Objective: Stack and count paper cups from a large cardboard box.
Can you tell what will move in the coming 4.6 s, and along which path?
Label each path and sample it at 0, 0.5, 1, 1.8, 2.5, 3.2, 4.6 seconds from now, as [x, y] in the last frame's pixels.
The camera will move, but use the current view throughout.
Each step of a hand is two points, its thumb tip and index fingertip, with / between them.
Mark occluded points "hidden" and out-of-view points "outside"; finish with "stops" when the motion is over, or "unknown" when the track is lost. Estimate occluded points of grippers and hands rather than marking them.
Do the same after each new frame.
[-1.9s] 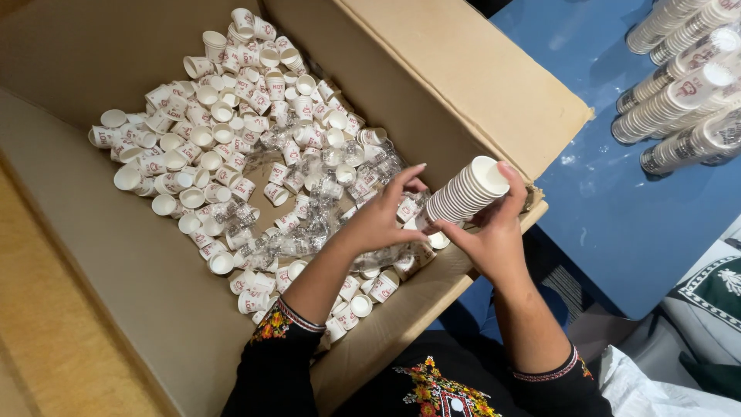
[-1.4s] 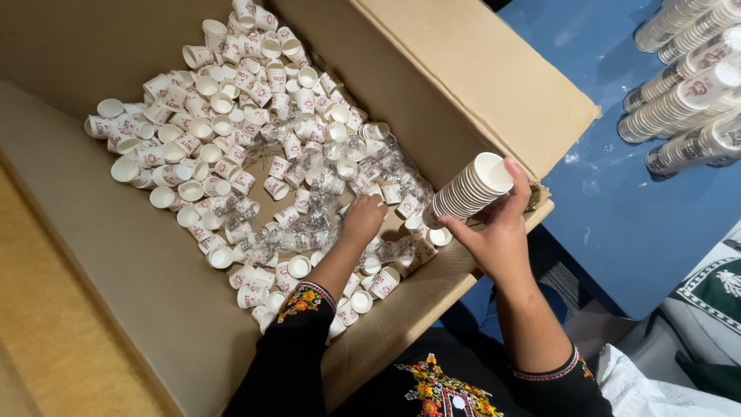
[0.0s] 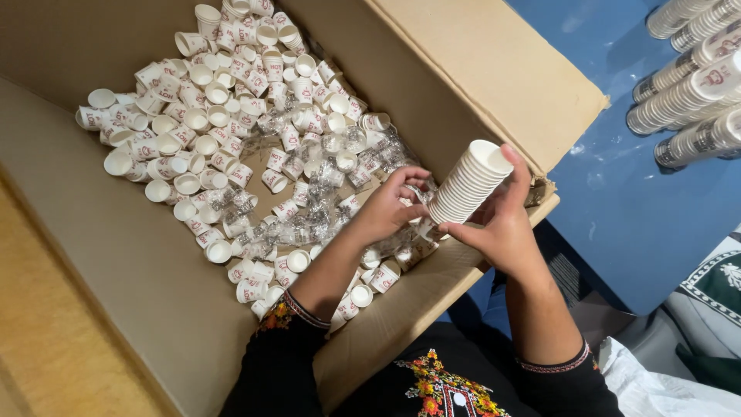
tall stack of white paper cups: [469, 185] [488, 179] [488, 175] [499, 167] [457, 175] [470, 173] [407, 177]
clear printed plastic sleeve: hidden hidden hidden hidden [404, 214] [420, 215] [408, 244]
left hand: [427, 210]/[425, 173] [422, 221]/[421, 222] [431, 227]/[420, 173] [382, 221]/[382, 202] [405, 196]/[398, 188] [438, 229]/[419, 186] [403, 188]/[378, 145]
right hand: [444, 229]/[500, 147] [461, 213]/[545, 143] [463, 206]/[549, 140] [467, 201]/[569, 140] [435, 219]/[530, 135] [444, 210]/[535, 134] [425, 218]/[431, 201]

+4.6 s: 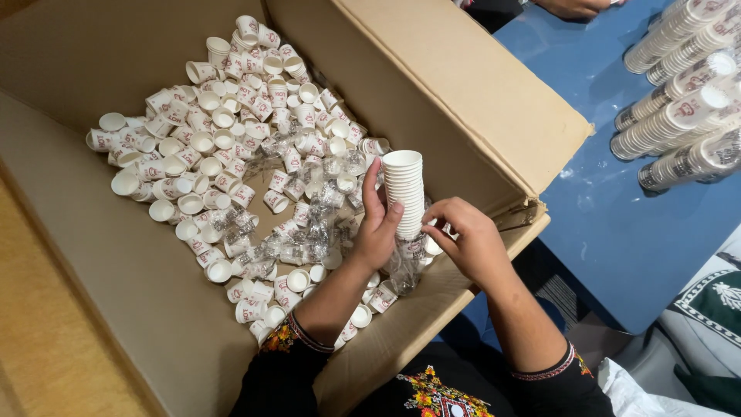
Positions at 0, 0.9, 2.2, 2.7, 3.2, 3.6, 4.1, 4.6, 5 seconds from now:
tall stack of white paper cups: [404, 193] [427, 195] [402, 211] [415, 226] [409, 222] [424, 229] [430, 229] [433, 232] [430, 236]
clear printed plastic sleeve: [405, 257] [425, 239] [401, 243] [411, 246] [409, 229] [420, 229] [426, 229] stops
left hand: [400, 204]/[377, 163] [426, 236]/[387, 166] [418, 226]/[397, 182] [397, 210]/[409, 192] [399, 212]/[404, 202] [402, 216]/[409, 208] [411, 226]/[405, 231] [428, 235]/[420, 237] [417, 228]/[408, 231]
right hand: [422, 232]/[427, 216] [452, 214]/[456, 216] [421, 231]/[433, 195] [441, 226]/[446, 219] [428, 225]/[434, 213] [439, 223]/[439, 207] [442, 219]/[445, 206] [431, 237]/[436, 219] [433, 223]/[440, 211]

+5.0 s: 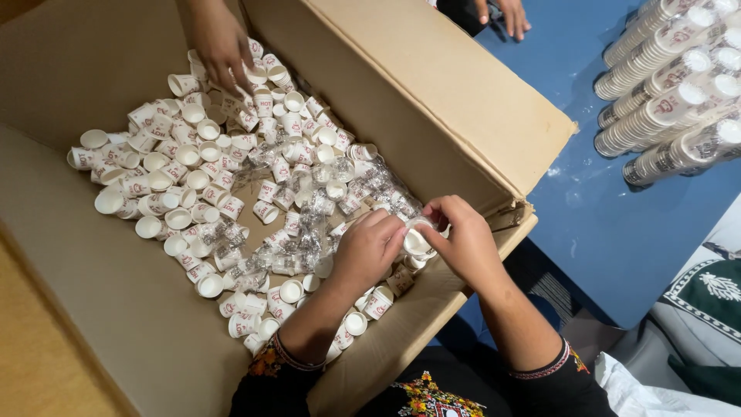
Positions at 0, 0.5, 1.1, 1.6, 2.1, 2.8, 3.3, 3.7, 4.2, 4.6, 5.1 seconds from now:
tall stack of white paper cups: [418, 240] [413, 238] [398, 236] [421, 254] [411, 228] [684, 179] [707, 182] stops
clear printed plastic sleeve: [418, 235] [410, 235] [398, 233] [421, 254] [411, 228] [693, 181] [707, 182] stops
short stack of white paper cups: hidden hidden hidden hidden hidden hidden hidden hidden [430, 210] [452, 190] [428, 220]
left hand: [406, 232]/[398, 235] [403, 229]/[394, 218] [380, 210]/[369, 196] [420, 234]/[419, 206] [364, 185]/[355, 176] [369, 213]/[379, 213] [366, 241]/[354, 221] [379, 243]/[371, 226] [424, 247]/[411, 193] [430, 249]/[431, 241] [399, 218]/[388, 194]
right hand: [422, 226]/[429, 214] [431, 218]/[433, 209] [424, 235]/[421, 209] [428, 238]/[431, 219] [437, 232]/[437, 203] [608, 181]/[652, 169] [673, 216]/outside [465, 210]/[473, 186] [424, 226]/[431, 183] [445, 201]/[461, 171] [428, 242]/[434, 202]

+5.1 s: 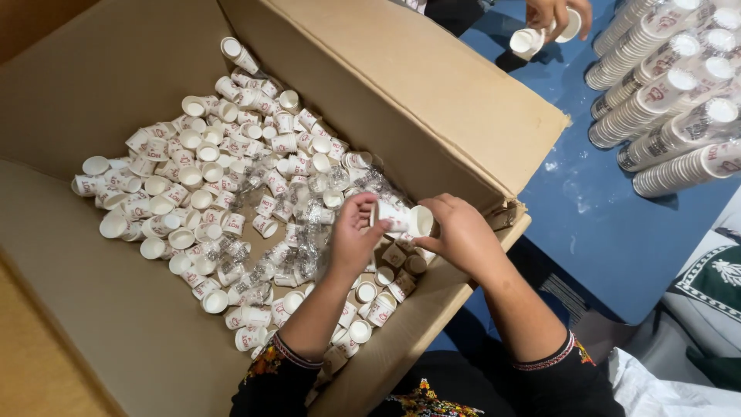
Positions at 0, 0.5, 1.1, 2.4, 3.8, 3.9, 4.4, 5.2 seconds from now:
short stack of white paper cups: [417, 221] [416, 216] [417, 213] [424, 219] [429, 204] [423, 210] [418, 219] [409, 236]
white paper cup with red print: [391, 215] [414, 213] hidden hidden hidden hidden hidden hidden
white paper cup with red print: hidden hidden hidden hidden [386, 239] [399, 230] hidden hidden
left hand: [390, 221]/[377, 198] [418, 223]/[402, 188] [375, 236]/[380, 223] [394, 227]/[392, 218] [385, 257]/[378, 227] [398, 247]/[385, 207] [348, 283]/[359, 252] [375, 221]/[383, 217]
right hand: [419, 243]/[422, 203] [413, 236]/[417, 190] [417, 234]/[419, 193] [422, 239]/[424, 198] [423, 223]/[433, 175] [420, 230]/[427, 182] [415, 245]/[411, 192] [425, 255]/[400, 204]

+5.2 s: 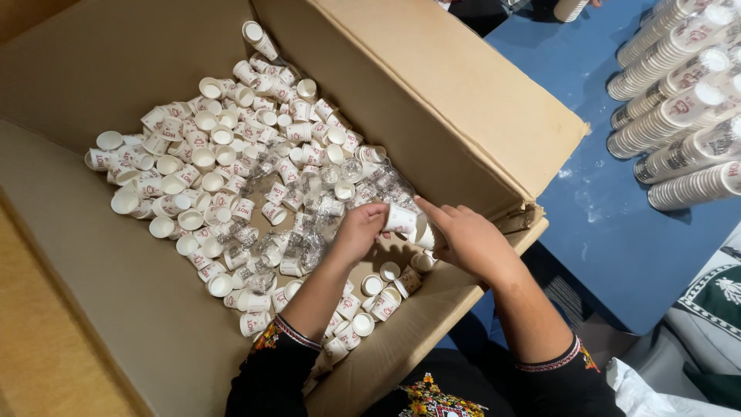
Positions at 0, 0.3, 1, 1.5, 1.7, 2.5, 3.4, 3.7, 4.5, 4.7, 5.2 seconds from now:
short stack of white paper cups: [424, 232] [417, 236] [419, 228] [414, 218] [420, 219] [415, 224] [420, 221] [418, 222] [421, 211] [428, 215] [432, 207]
left hand: [389, 216]/[398, 212] [405, 225]/[415, 217] [264, 233]/[251, 219] [327, 220]/[319, 205] [287, 243]/[280, 230] [392, 229]/[390, 203] [333, 353]/[323, 332] [340, 335]/[324, 297] [414, 205]/[410, 173] [426, 213]/[423, 178] [397, 243]/[398, 237]
right hand: [438, 252]/[418, 199] [428, 259]/[406, 214] [422, 252]/[413, 206] [419, 244]/[412, 197] [421, 245]/[418, 199] [433, 250]/[426, 203] [428, 249]/[418, 196] [426, 251]/[417, 198] [436, 244]/[430, 183] [436, 245]/[429, 184] [437, 238]/[433, 181]

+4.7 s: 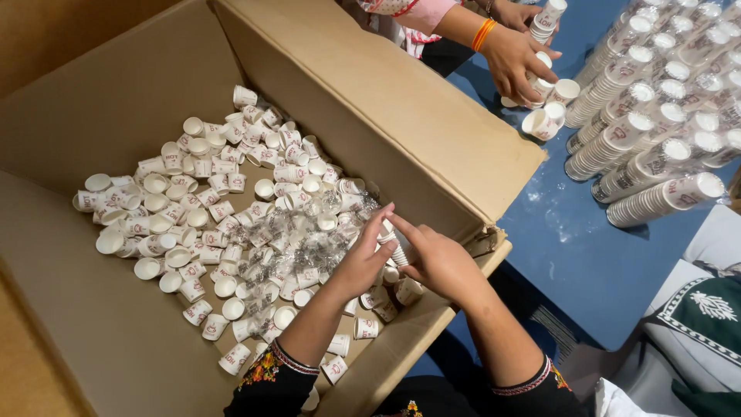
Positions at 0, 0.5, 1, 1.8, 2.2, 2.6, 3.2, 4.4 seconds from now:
short stack of white paper cups: [395, 243] [397, 236] [393, 242] [390, 241] [390, 244] [390, 245] [380, 249] [388, 250]
left hand: [394, 242]/[389, 208] [376, 272]/[376, 265] [346, 228]/[347, 225] [354, 272]/[351, 252] [360, 283]/[356, 274] [348, 241]/[350, 241] [358, 235]/[357, 232] [370, 292]/[375, 275]
right hand: [404, 272]/[393, 214] [405, 265]/[396, 211] [411, 272]/[396, 222] [403, 274]/[395, 215] [403, 276]/[393, 215] [404, 276]/[394, 215] [408, 284]/[386, 229] [406, 283]/[388, 222]

